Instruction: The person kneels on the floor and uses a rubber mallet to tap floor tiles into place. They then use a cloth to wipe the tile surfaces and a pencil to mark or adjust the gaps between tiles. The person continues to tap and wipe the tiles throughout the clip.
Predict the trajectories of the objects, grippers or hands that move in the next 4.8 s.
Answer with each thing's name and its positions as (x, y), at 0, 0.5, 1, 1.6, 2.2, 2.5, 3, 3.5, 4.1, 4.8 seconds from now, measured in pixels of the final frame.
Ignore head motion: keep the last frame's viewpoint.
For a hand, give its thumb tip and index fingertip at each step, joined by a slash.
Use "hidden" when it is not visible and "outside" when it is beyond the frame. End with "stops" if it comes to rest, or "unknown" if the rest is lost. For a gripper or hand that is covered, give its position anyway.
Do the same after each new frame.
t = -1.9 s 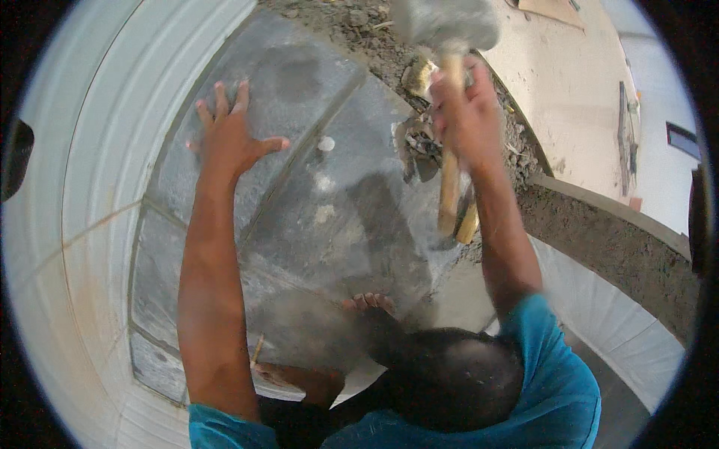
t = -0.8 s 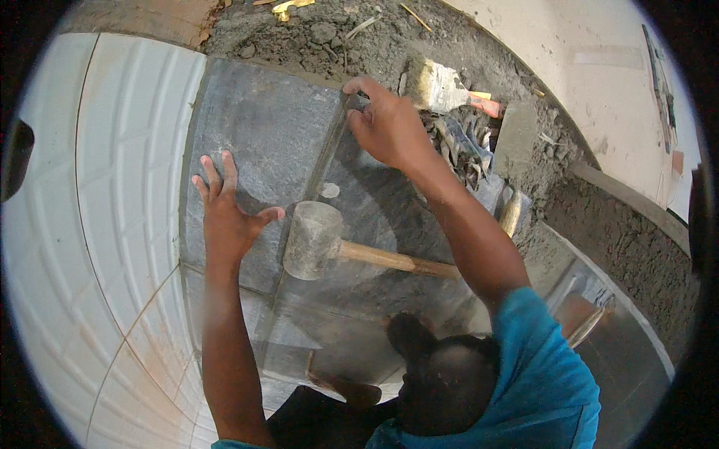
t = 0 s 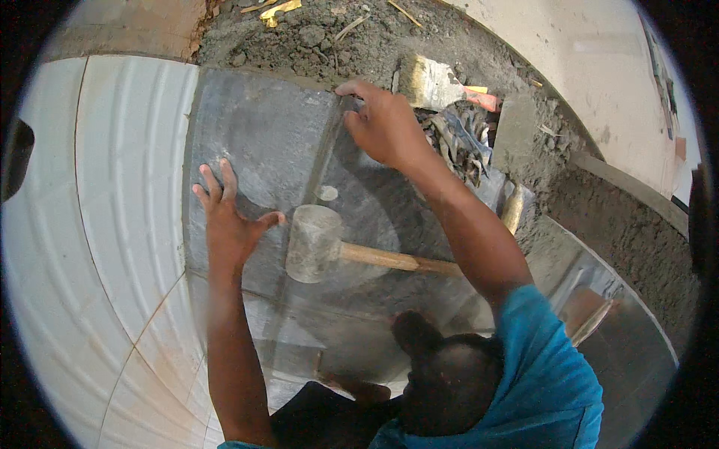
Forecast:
rubber mallet with wooden handle: (351, 253) (351, 253) (351, 253) (351, 253) (355, 227) (355, 215) (295, 345) stops
dirty crumpled cloth: (463, 140) (463, 140) (463, 140) (463, 140) (463, 140) (463, 140) (463, 140) (463, 140) (314, 234) (277, 278)
yellowish wooden pencil: (319, 361) (319, 361) (319, 361) (318, 362) (288, 362) (274, 398) (257, 380) (260, 361) (251, 358) (236, 355)
left hand: (278, 220)/(224, 161) (280, 220)/(224, 163) (281, 214)/(228, 152) (317, 356)/(300, 346) (289, 374)/(285, 368) (277, 401)/(277, 400) (267, 381)/(270, 382) (267, 367)/(264, 361) (235, 325)/(223, 317) (282, 369)/(280, 365)
right hand: (348, 112)/(340, 90) (347, 113)/(338, 88) (338, 134)/(352, 133) (364, 239)/(372, 231) (408, 254)/(410, 227) (420, 245)/(409, 229) (339, 326)/(321, 323) (344, 302)/(334, 291) (347, 258)/(334, 237) (428, 326)/(425, 313)

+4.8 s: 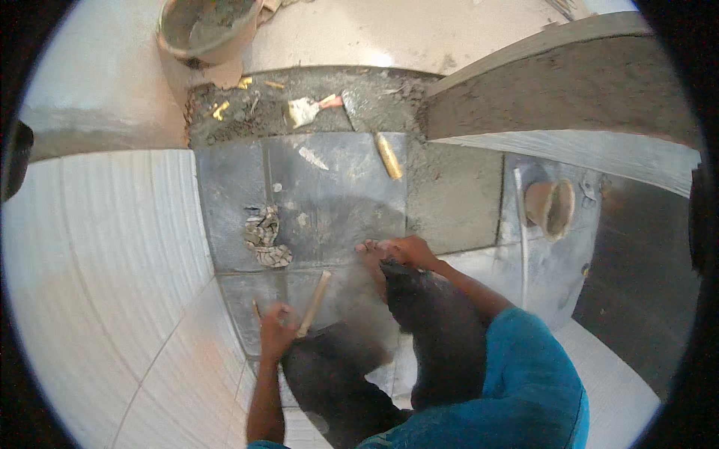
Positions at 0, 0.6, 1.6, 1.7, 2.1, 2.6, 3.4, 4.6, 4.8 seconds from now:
left hand: (292, 317)/(290, 315) (289, 425)/(281, 417) unknown
right hand: (388, 253)/(383, 246) (443, 361)/(449, 313) (551, 43)/(540, 61) (529, 38)/(520, 61) (593, 15)/(571, 22) (638, 79)/(634, 82) (655, 132)/(650, 135) (654, 185)/(651, 187) (652, 194)/(649, 194)

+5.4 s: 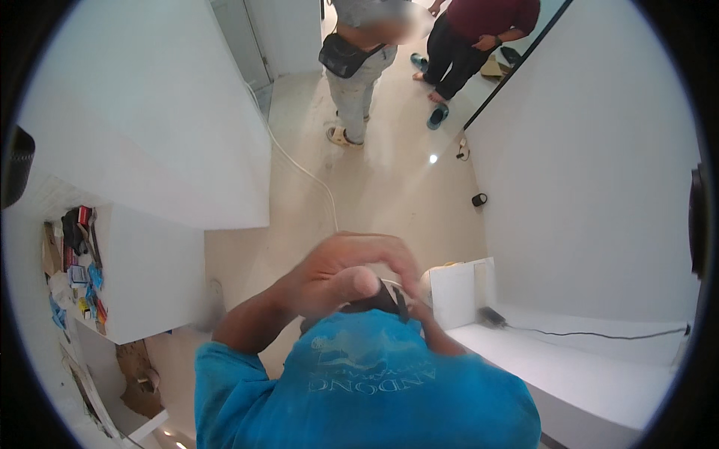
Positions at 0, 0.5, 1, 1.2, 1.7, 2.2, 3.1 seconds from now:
left hand: (387, 289)/(409, 293) (187, 149)/(415, 173) (229, 88)/(322, 108) (273, 193)/(340, 183) (273, 188)/(342, 200) (284, 193)/(338, 209) (312, 218)/(331, 212)
right hand: (407, 303)/(406, 303) (410, 243)/(411, 244) (372, 249)/(373, 251) (366, 250)/(369, 249) (375, 234)/(378, 235) (376, 234)/(379, 236) (372, 239)/(376, 240)

